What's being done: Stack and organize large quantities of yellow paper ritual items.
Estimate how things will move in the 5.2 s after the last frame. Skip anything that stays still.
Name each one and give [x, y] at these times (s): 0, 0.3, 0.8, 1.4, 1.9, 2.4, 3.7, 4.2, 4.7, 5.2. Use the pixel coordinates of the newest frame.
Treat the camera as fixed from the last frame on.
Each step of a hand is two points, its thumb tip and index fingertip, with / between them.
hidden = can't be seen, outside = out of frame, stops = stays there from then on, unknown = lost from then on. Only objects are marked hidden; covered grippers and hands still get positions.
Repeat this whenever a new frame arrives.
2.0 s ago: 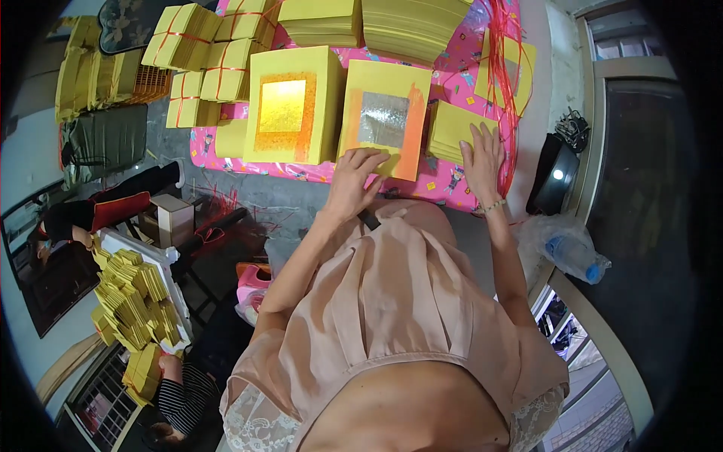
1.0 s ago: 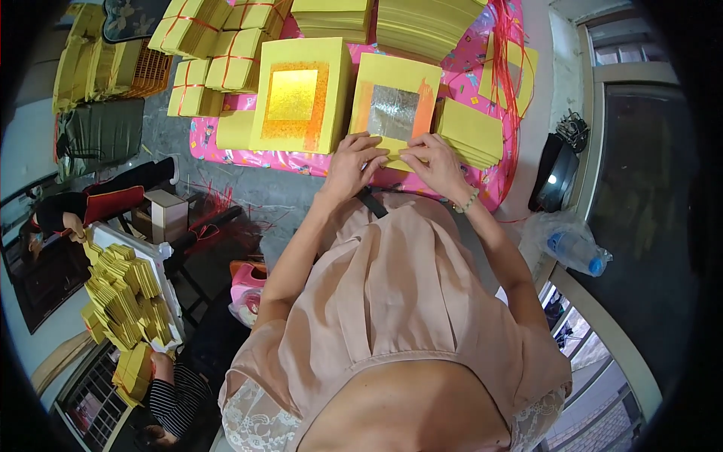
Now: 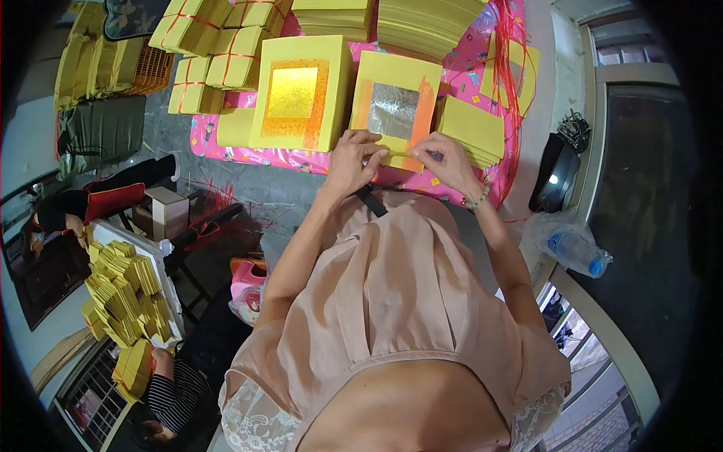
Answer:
yellow joss paper with silver foil: [393, 111] [393, 109] [396, 106] [396, 95] stops
left hand: [382, 154]/[382, 150] [383, 153]/[382, 147] [384, 164]/[392, 128] [398, 135]/[400, 96] [415, 142]/[413, 102] [412, 143]/[404, 104] [413, 142]/[403, 104] [413, 143]/[401, 103] [414, 143]/[402, 103] [402, 149]/[384, 110]
right hand: [417, 154]/[418, 153] [412, 161]/[412, 146] [423, 152]/[416, 141] [421, 96]/[427, 95] [419, 85]/[428, 88] [420, 84]/[429, 92] [416, 116]/[435, 111] [422, 120]/[433, 116] [410, 116]/[436, 109] [408, 117]/[437, 110]

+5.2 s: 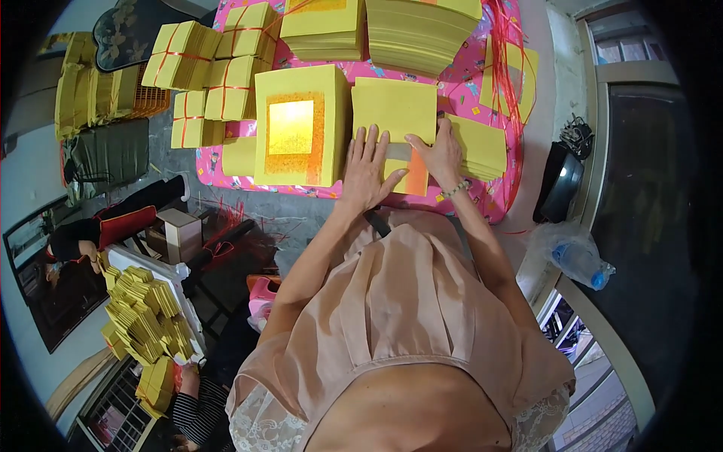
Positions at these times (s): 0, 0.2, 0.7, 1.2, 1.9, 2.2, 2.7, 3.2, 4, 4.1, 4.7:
yellow joss paper with silver foil: [394, 111] [394, 111] [393, 111] [468, 119] [469, 148] [470, 145] [472, 145] [476, 140] stops
yellow joss paper with silver foil: [399, 163] [399, 163] [399, 163] [399, 163] [399, 163] [399, 163] [399, 163] [397, 145] stops
left hand: [404, 172]/[384, 134] [402, 172]/[383, 135] [394, 169]/[379, 132] [435, 123]/[419, 86] [442, 152]/[445, 121] [444, 155]/[444, 123] [451, 174]/[464, 147] [389, 192]/[389, 170] [387, 191]/[390, 180] stops
right hand: [408, 138]/[436, 128] [411, 139]/[436, 130] [421, 138]/[432, 137] [490, 148]/[490, 147] [487, 167]/[492, 168] [466, 160]/[485, 140] [451, 161]/[466, 139] [461, 151]/[472, 134] [419, 190]/[421, 184] [420, 190]/[421, 184] [419, 184]/[421, 183]

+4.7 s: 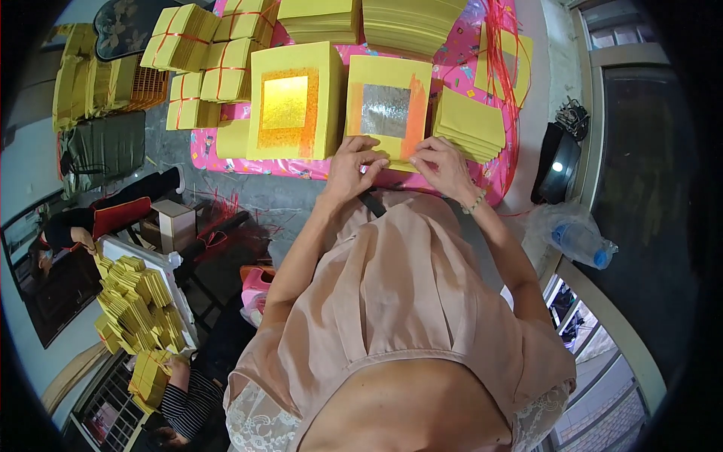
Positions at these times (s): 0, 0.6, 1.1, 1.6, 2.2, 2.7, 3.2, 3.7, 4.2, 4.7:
yellow joss paper with silver foil: [385, 111] [385, 112] [384, 110] [388, 89] [387, 71] stops
left hand: [384, 164]/[383, 156] [383, 161]/[383, 154] [382, 161]/[381, 129] [379, 133]/[382, 116] [408, 135]/[405, 98] [410, 139]/[396, 103] [407, 143]/[389, 105] [407, 144]/[390, 107] [404, 145]/[387, 112] [400, 144]/[388, 111]
right hand: [415, 162]/[417, 160] [416, 161]/[417, 158] [418, 157]/[421, 153] [417, 126]/[424, 121] [418, 92]/[433, 102] [417, 93]/[433, 102] [416, 95]/[431, 102] [406, 117]/[409, 113] [406, 114]/[411, 111] [406, 114]/[415, 113]

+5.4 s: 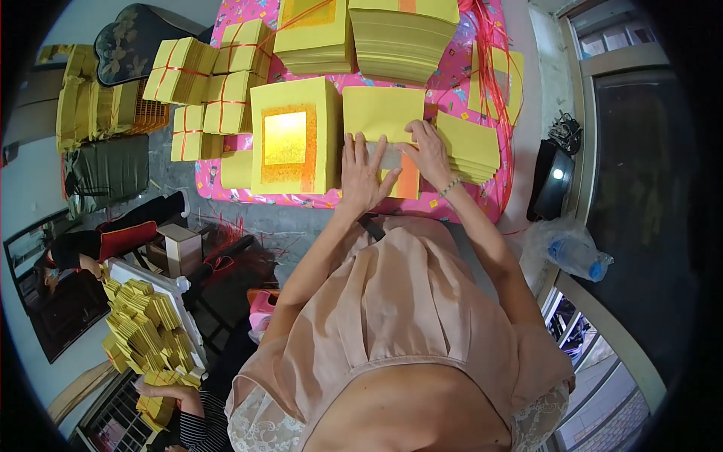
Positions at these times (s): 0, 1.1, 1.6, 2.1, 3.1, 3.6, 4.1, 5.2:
yellow joss paper with silver foil: [383, 114] [393, 106] [464, 135] [460, 149] [458, 147] [457, 148] [463, 144] [466, 147]
yellow joss paper with silver foil: [390, 165] [390, 165] [390, 165] [390, 165] [390, 165] [390, 165] [390, 165] [382, 151]
left hand: [397, 172]/[384, 137] [363, 117]/[328, 102] [447, 143]/[432, 112] [443, 163]/[426, 127] [445, 165]/[429, 124] [449, 173]/[444, 130] [452, 167]/[455, 131] [379, 195]/[382, 185]
right hand: [400, 145]/[409, 135] [420, 131]/[426, 110] [479, 153]/[492, 140] [477, 165]/[487, 155] [447, 137]/[454, 121] [449, 136]/[455, 121] [476, 134]/[476, 125] [410, 191]/[412, 187]

